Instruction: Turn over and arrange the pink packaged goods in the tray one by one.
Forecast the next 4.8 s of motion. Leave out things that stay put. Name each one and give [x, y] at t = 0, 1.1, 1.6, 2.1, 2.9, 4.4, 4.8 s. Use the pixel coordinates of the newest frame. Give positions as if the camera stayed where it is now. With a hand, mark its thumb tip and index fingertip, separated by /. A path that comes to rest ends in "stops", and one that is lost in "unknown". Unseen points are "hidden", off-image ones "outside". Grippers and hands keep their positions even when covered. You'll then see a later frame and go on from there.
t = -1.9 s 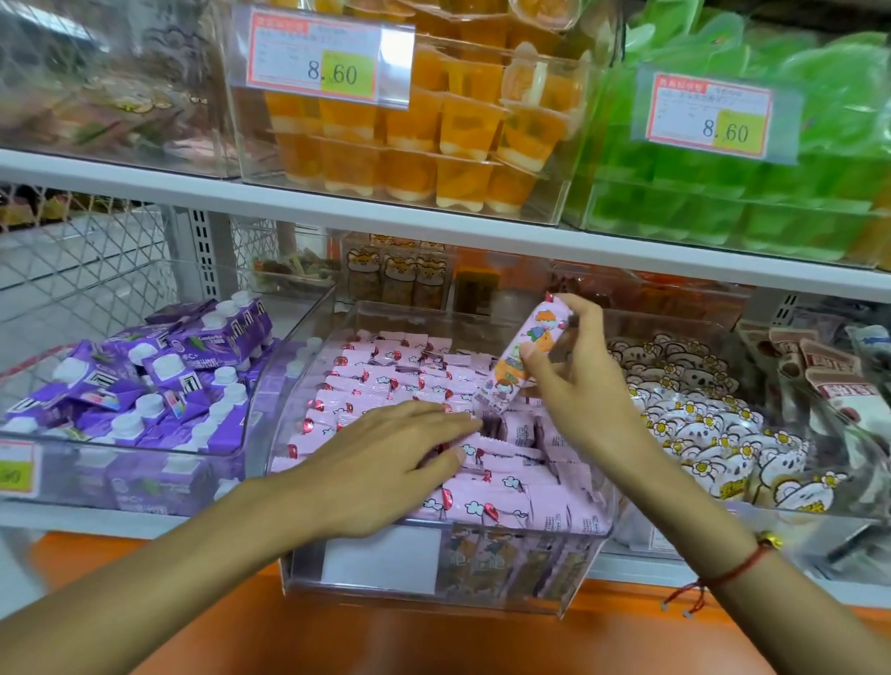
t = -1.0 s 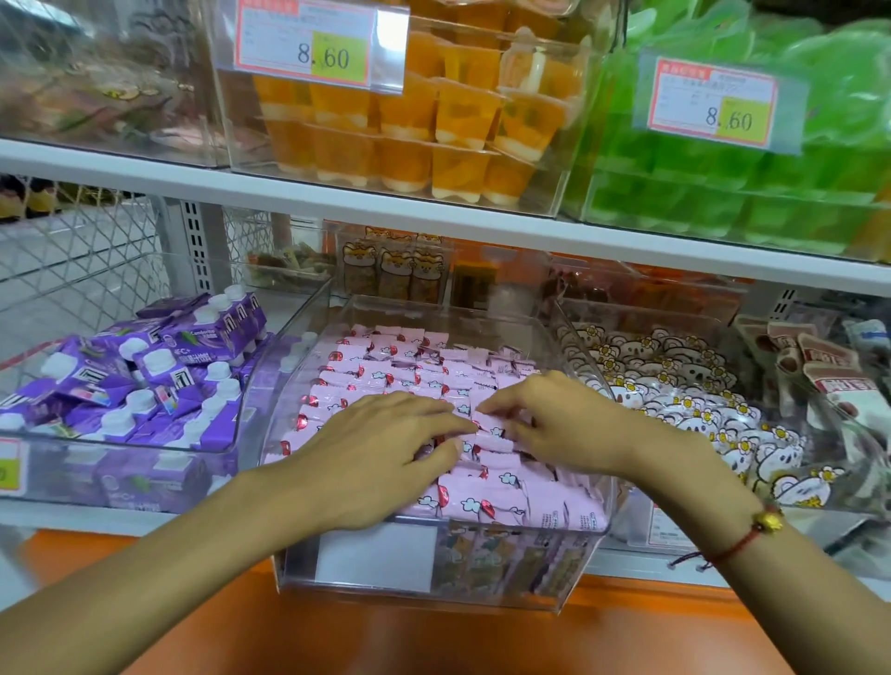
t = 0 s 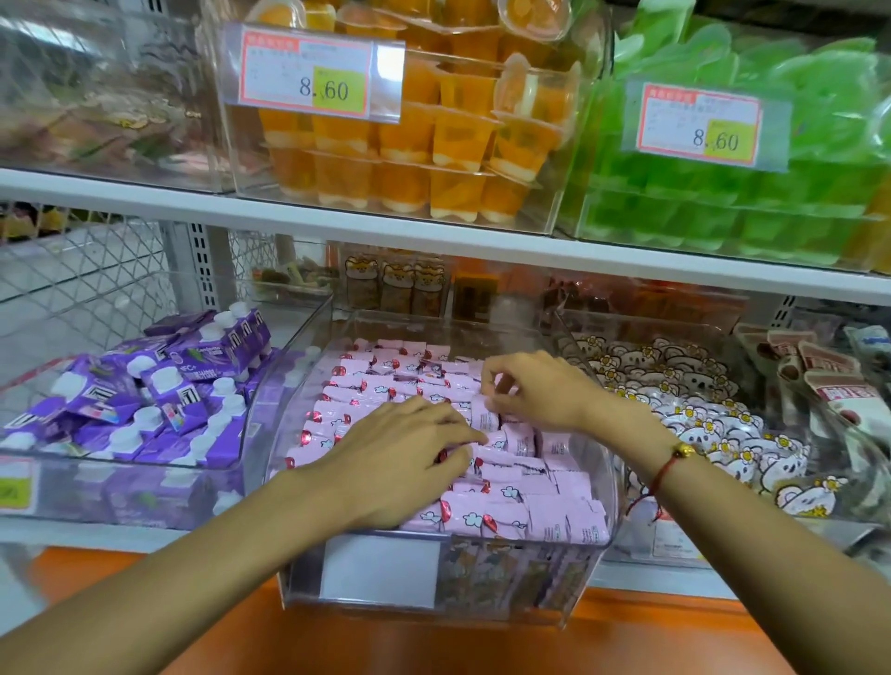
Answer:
pink cartoon snack packet: [490, 390] [479, 383] [525, 365] [501, 373] [489, 419] hidden hidden
pink cartoon snack packet: hidden hidden hidden hidden hidden [490, 372] [537, 354]
left hand: [473, 439]/[494, 427] [443, 354]/[443, 396] [450, 415]/[470, 416] [465, 439]/[490, 420] [451, 414]/[477, 391] [481, 432]/[489, 409] [517, 409]/[489, 314]
right hand: [482, 396]/[488, 399] [476, 397]/[474, 326] [513, 359]/[528, 353] [479, 377]/[506, 337] [515, 414]/[476, 403] [495, 318]/[497, 325] [593, 302]/[577, 308]

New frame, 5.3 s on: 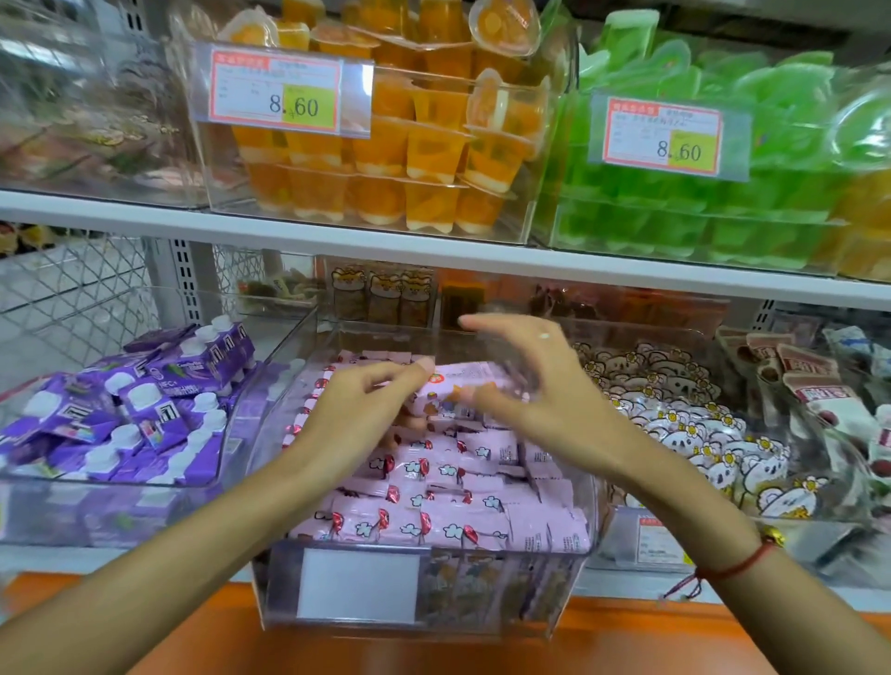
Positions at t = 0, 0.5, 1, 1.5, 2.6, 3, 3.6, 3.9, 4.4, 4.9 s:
pink cartoon snack packet: [464, 388] [495, 371] [477, 364] [472, 417] hidden hidden hidden hidden hidden hidden
pink cartoon snack packet: hidden hidden hidden hidden [470, 369] [505, 355] [454, 368] [469, 363] [520, 354] [498, 336]
left hand: [429, 360]/[442, 380] [431, 420]/[446, 399] [434, 429]/[446, 415] [434, 419]/[448, 400] [457, 423]/[466, 400] [458, 399]/[449, 325] [449, 361]/[449, 388] [443, 333]/[454, 390] [445, 412]/[459, 380] [445, 414]/[461, 381]
right hand: [460, 386]/[452, 322] [495, 365]/[501, 336] [474, 353]/[471, 320] [479, 413]/[452, 406] [473, 329]/[474, 337] [556, 312]/[549, 323] [496, 359]/[504, 318] [473, 384]/[472, 348] [515, 362]/[522, 349] [488, 339]/[498, 341]

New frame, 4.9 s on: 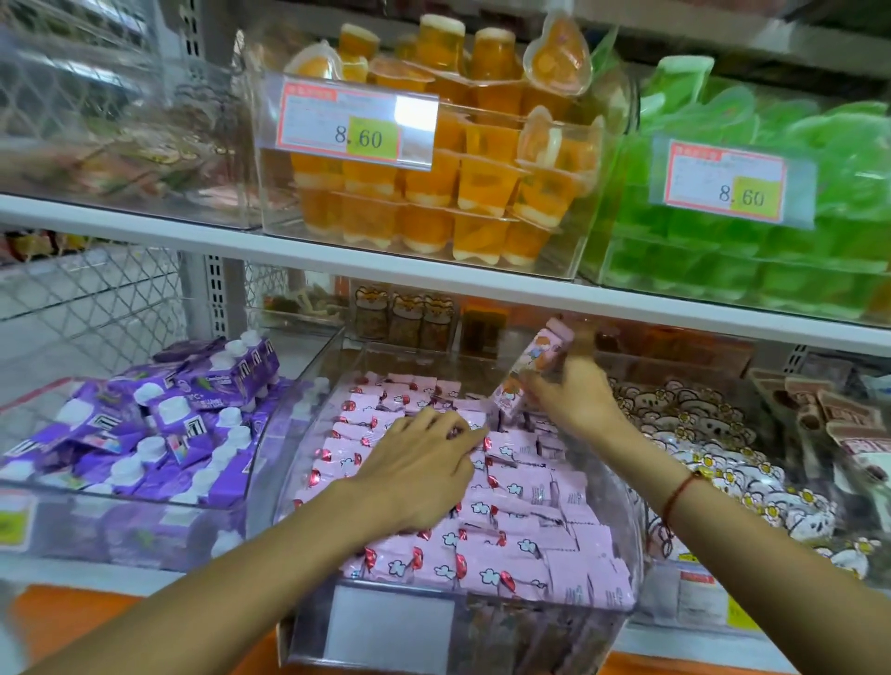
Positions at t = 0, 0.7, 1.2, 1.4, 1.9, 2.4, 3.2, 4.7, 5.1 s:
pink cartoon snack packet: [530, 367] [495, 425] hidden hidden hidden hidden hidden hidden hidden
pink cartoon snack packet: hidden hidden hidden hidden [494, 396] [523, 390] [487, 413] [488, 377] [490, 407]
left hand: [475, 446]/[490, 411] [476, 441]/[490, 415] [488, 436]/[498, 405] [484, 438]/[491, 422] [481, 438]/[488, 420] [468, 401]/[462, 361] [503, 369]/[487, 425] [472, 425]/[475, 405] [470, 425]/[469, 398]
right hand: [520, 370]/[529, 372] [498, 424]/[484, 416] [508, 398]/[494, 389] [488, 414]/[484, 402] [495, 379]/[496, 379] [569, 364]/[556, 363] [494, 427]/[487, 372] [488, 369]/[488, 335] [518, 408]/[488, 386]

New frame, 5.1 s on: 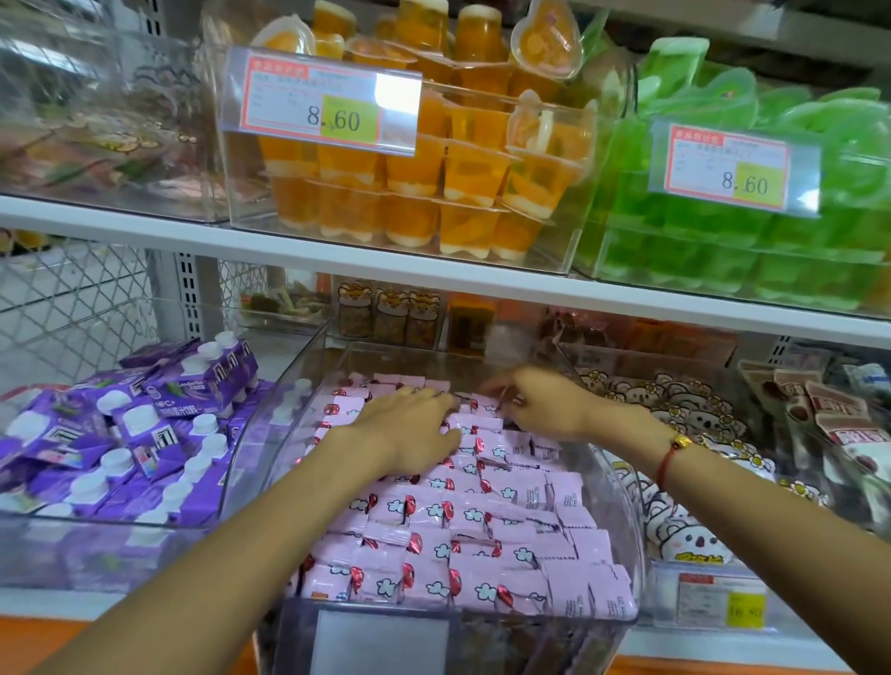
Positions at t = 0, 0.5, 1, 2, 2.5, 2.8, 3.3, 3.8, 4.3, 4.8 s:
pink cartoon snack packet: hidden hidden hidden [469, 360] [510, 347] [490, 357] [460, 394] hidden hidden hidden
left hand: [460, 426]/[458, 397] [468, 424]/[476, 408] [467, 424]/[472, 402] [454, 344]/[461, 370] [456, 386]/[461, 377] [453, 416]/[459, 406] [452, 417]/[460, 406] [449, 401]/[459, 383] [535, 593]/[541, 551] [533, 585]/[529, 561]
right hand: [509, 407]/[478, 385] [488, 379]/[476, 377] [472, 392]/[467, 397] [503, 334]/[504, 306] [499, 346]/[508, 336] [485, 360]/[505, 319] [460, 391]/[456, 381] [509, 420]/[487, 406] [562, 580]/[548, 557] [551, 569]/[544, 564]

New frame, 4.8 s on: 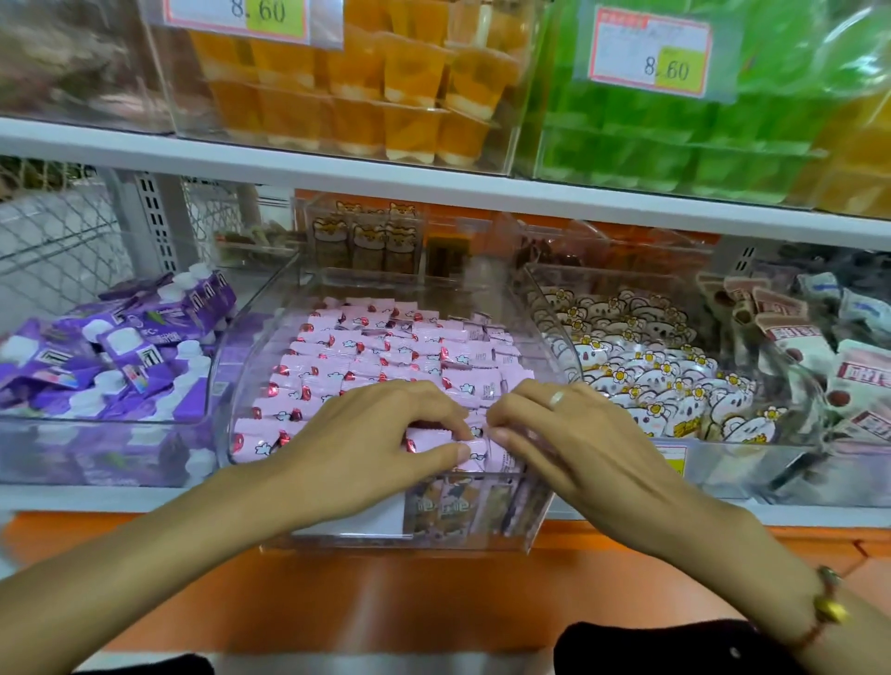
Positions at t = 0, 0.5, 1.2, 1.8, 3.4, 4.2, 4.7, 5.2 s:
pink cartoon snack packet: [501, 454] [572, 336] [470, 360] [524, 382] [508, 453] stops
pink cartoon snack packet: hidden hidden hidden hidden hidden [503, 406] [554, 315] [471, 348]
left hand: [476, 447]/[477, 434] [483, 442]/[482, 415] [455, 335]/[479, 382] [474, 453]/[486, 439] unknown
right hand: [488, 430]/[487, 432] [665, 280]/[662, 288] [507, 354]/[510, 285] [536, 375]/[560, 301] [484, 422]/[468, 403] [507, 371]/[511, 378] [640, 276]/[631, 275] [556, 310]/[562, 280]

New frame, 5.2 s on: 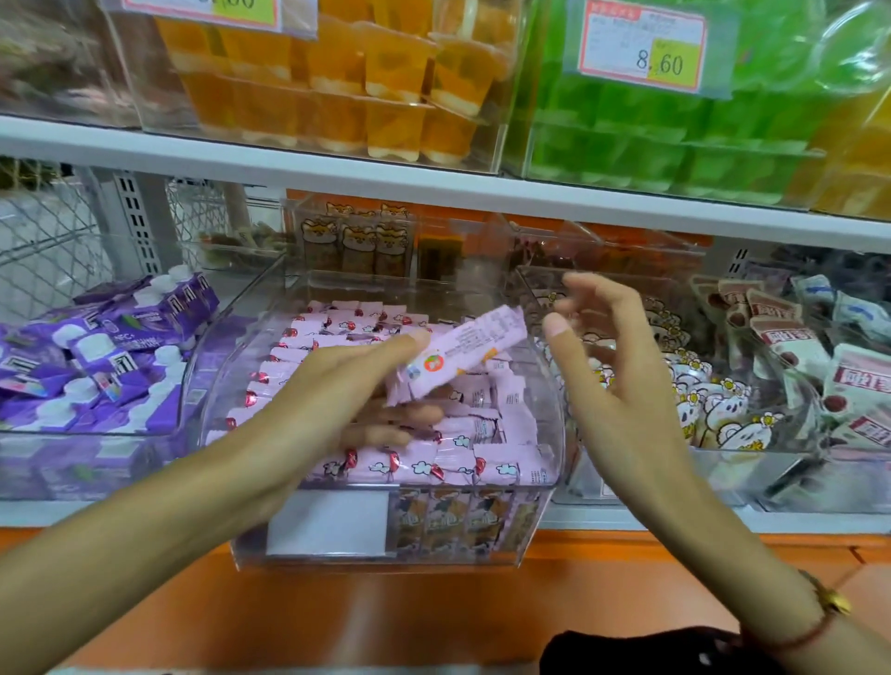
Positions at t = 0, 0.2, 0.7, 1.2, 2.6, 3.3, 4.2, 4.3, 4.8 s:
pink cartoon snack packet: [457, 355] [437, 377] [521, 339] [503, 386] hidden hidden hidden hidden hidden
pink cartoon snack packet: hidden hidden hidden hidden [483, 405] [502, 352] [491, 342] [507, 331] [490, 369]
left hand: [430, 339]/[451, 372] [429, 329]/[437, 403] [456, 430]/[470, 426] [470, 450]/[479, 442] [462, 440]/[501, 409] [487, 418]/[459, 339] [423, 367]/[441, 371] [434, 397]/[452, 387] [448, 416]/[472, 399]
right hand: [545, 315]/[552, 283] [453, 415]/[448, 332] [525, 347]/[559, 274] [484, 393]/[500, 332] [475, 379]/[482, 391] [566, 298]/[545, 312] [493, 329]/[486, 318] [507, 315]/[513, 307] [479, 363]/[484, 312]

